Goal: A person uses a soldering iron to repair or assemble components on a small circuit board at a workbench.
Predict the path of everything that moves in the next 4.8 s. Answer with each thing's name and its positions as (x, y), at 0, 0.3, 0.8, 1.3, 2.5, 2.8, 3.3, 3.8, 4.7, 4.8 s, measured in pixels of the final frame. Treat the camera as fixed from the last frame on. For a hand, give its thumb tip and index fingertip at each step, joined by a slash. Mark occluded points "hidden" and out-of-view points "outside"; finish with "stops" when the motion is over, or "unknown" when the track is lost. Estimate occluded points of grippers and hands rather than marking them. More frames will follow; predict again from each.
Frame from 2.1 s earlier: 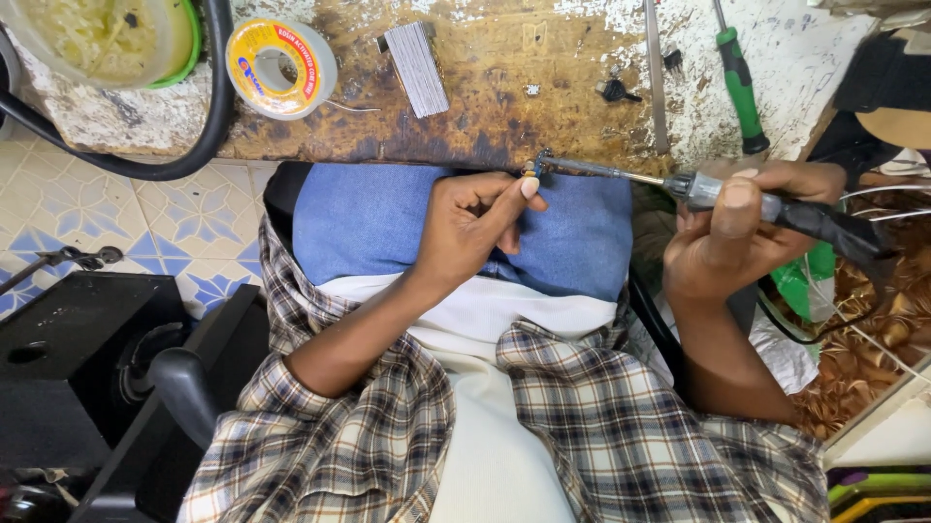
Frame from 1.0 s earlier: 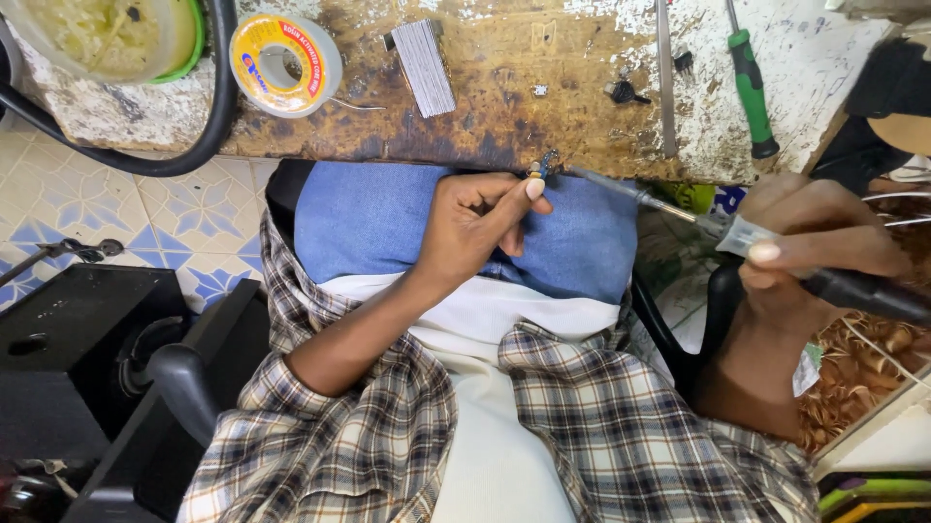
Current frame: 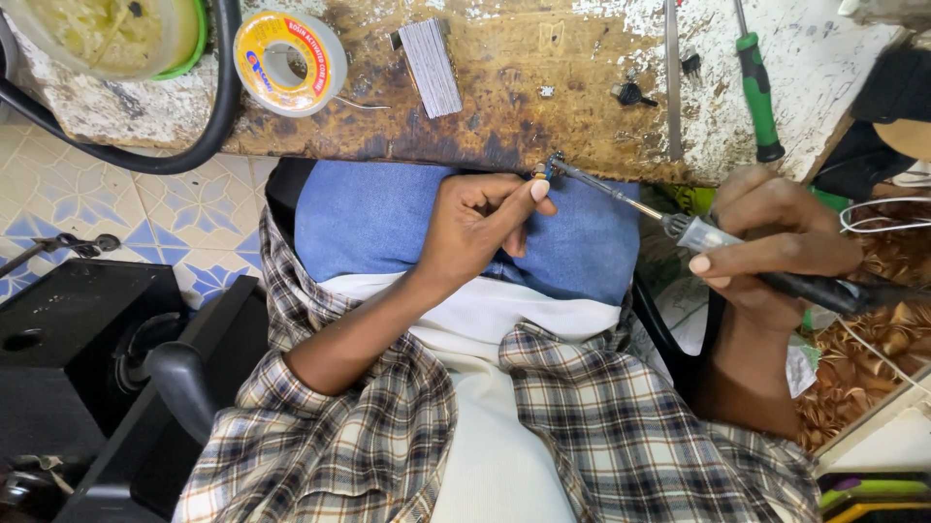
soldering iron with black handle: (704, 237) (705, 232) (710, 220) (711, 220) (713, 224) (743, 233) (726, 207) stops
right hand: (696, 271)/(697, 263) (704, 263)/(705, 259) (717, 251)/(716, 240) (718, 248)/(720, 236) (718, 256)/(718, 244) (755, 252)/(769, 239) (755, 208)/(764, 198) (766, 200)/(768, 190) (763, 201)/(768, 193) (770, 208)/(774, 198)

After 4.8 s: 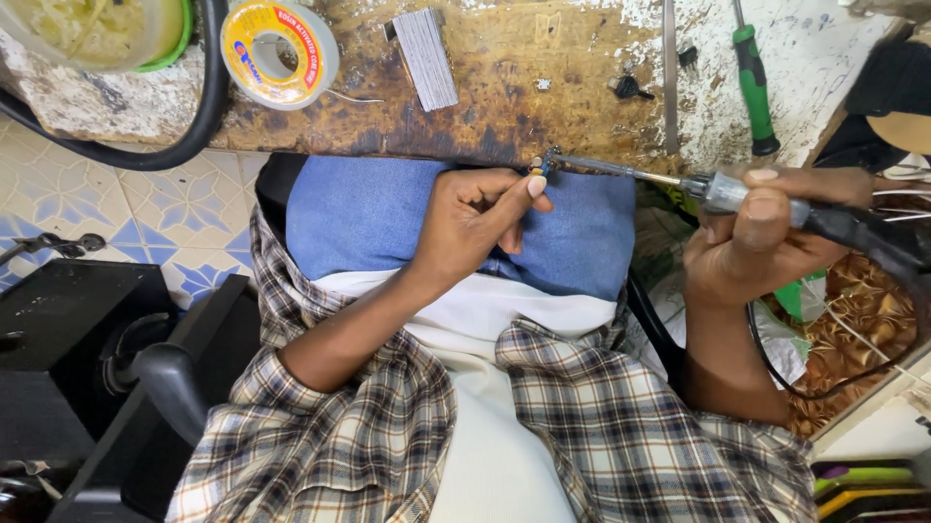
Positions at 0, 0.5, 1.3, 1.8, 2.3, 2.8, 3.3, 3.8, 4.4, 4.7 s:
soldering iron with black handle: (727, 193) (569, 208) (537, 185) (748, 236) (697, 255) (693, 242) stops
left hand: (540, 182)/(549, 214) (537, 186)/(544, 209) (536, 195)/(529, 226) (540, 184)/(549, 210) stops
right hand: (771, 200)/(774, 190) (595, 248)/(600, 215) (570, 218)/(565, 177) (785, 261)/(802, 239) (705, 280)/(713, 266) (699, 269)/(700, 252) stops

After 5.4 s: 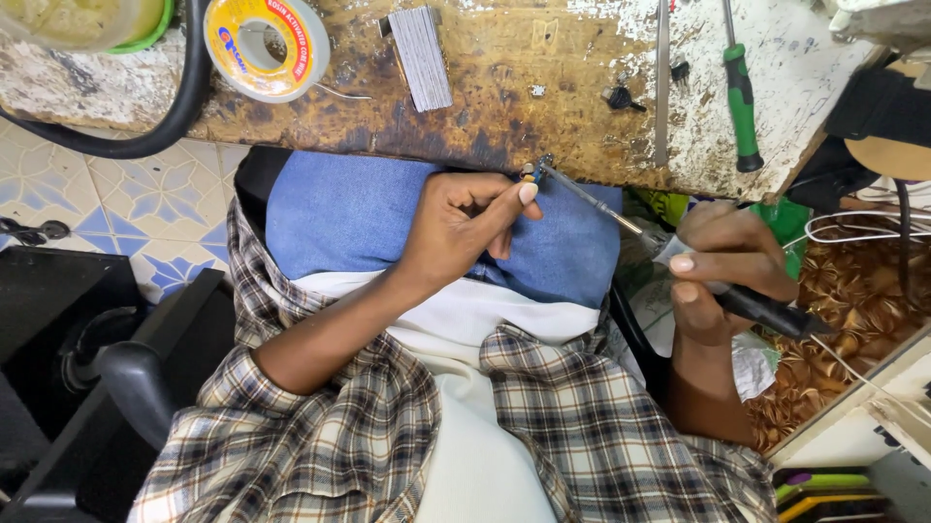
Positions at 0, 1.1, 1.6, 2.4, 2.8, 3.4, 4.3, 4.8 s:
soldering iron with black handle: (673, 254) (678, 255) (677, 253) (738, 242) (733, 185) (725, 178) stops
right hand: (681, 282)/(679, 266) (686, 282)/(685, 267) (684, 281)/(683, 264) (765, 247)/(779, 246) (783, 172)/(769, 170) (771, 166)/(767, 167) stops

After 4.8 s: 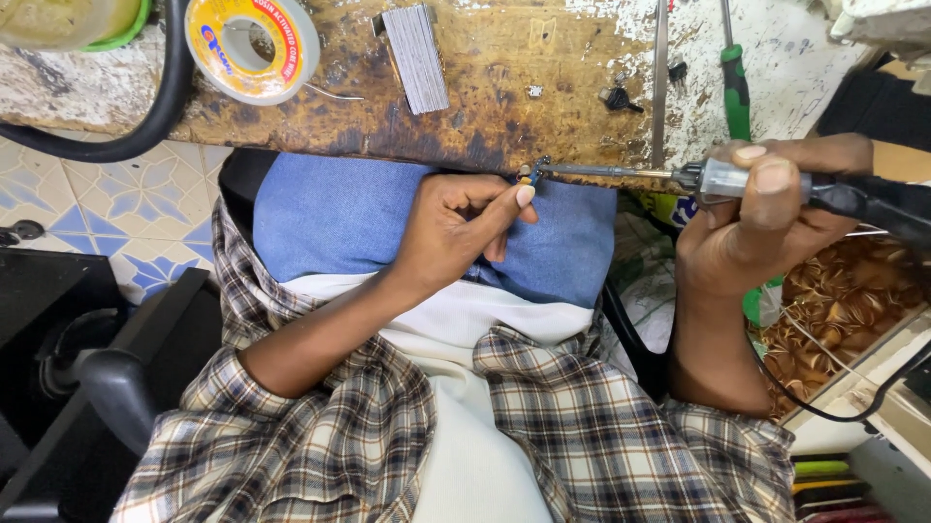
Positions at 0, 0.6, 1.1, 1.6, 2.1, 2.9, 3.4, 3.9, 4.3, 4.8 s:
soldering iron with black handle: (723, 180) (737, 207) (722, 198) (716, 194) (718, 193) (719, 187) (721, 186) (715, 197) (715, 203) (712, 204)
right hand: (769, 166)/(765, 166) (767, 229)/(771, 205) (751, 224)/(747, 201) (743, 217)/(742, 197) (746, 214)/(744, 195) (750, 206)/(743, 188) (749, 207)/(749, 190) (746, 223)/(742, 203) (748, 231)/(743, 210) (743, 235)/(741, 211)

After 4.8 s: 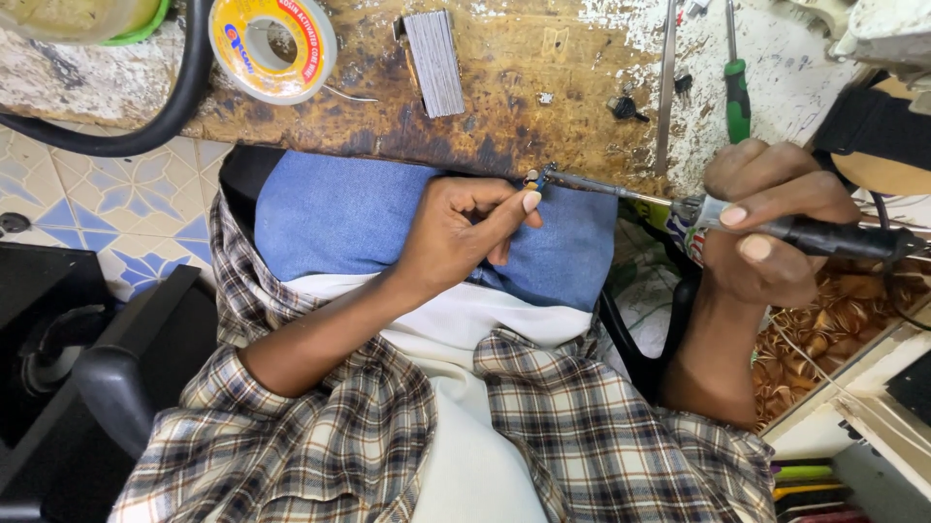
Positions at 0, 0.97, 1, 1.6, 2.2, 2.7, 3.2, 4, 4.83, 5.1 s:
soldering iron with black handle: (714, 212) (705, 230) (705, 230) (705, 236) (705, 238) (702, 238) (703, 236) (705, 236) (729, 205) (730, 200)
right hand: (743, 242)/(742, 219) (738, 257)/(731, 235) (737, 257)/(731, 236) (731, 264)/(732, 245) (732, 263)/(728, 246) (730, 264)/(726, 246) (731, 266)/(728, 245) (730, 265)/(732, 246) (774, 199)/(784, 196) (773, 191)/(781, 191)

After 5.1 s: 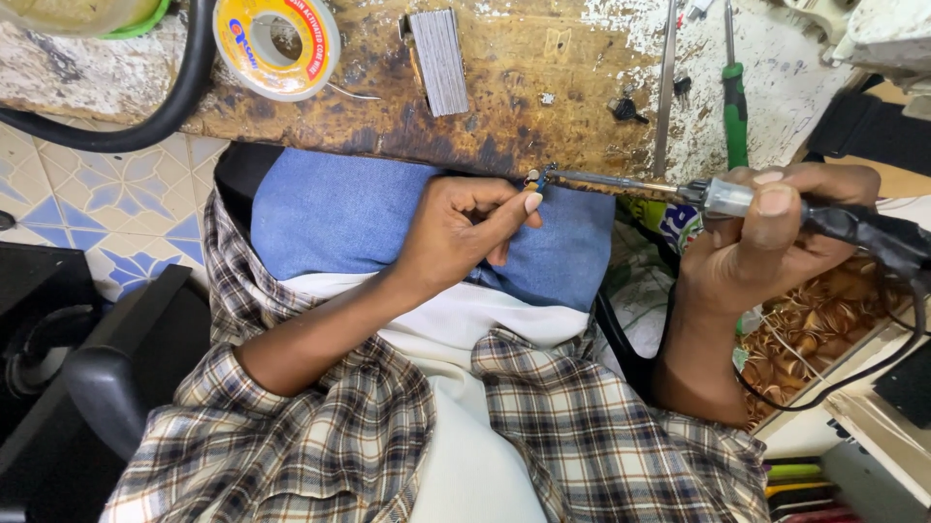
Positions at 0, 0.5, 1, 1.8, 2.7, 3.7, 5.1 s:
soldering iron with black handle: (729, 199) (730, 197) (723, 211) (716, 227) stops
right hand: (772, 190)/(779, 190) (773, 191)/(781, 190) (767, 204)/(783, 205) (759, 230)/(782, 227) stops

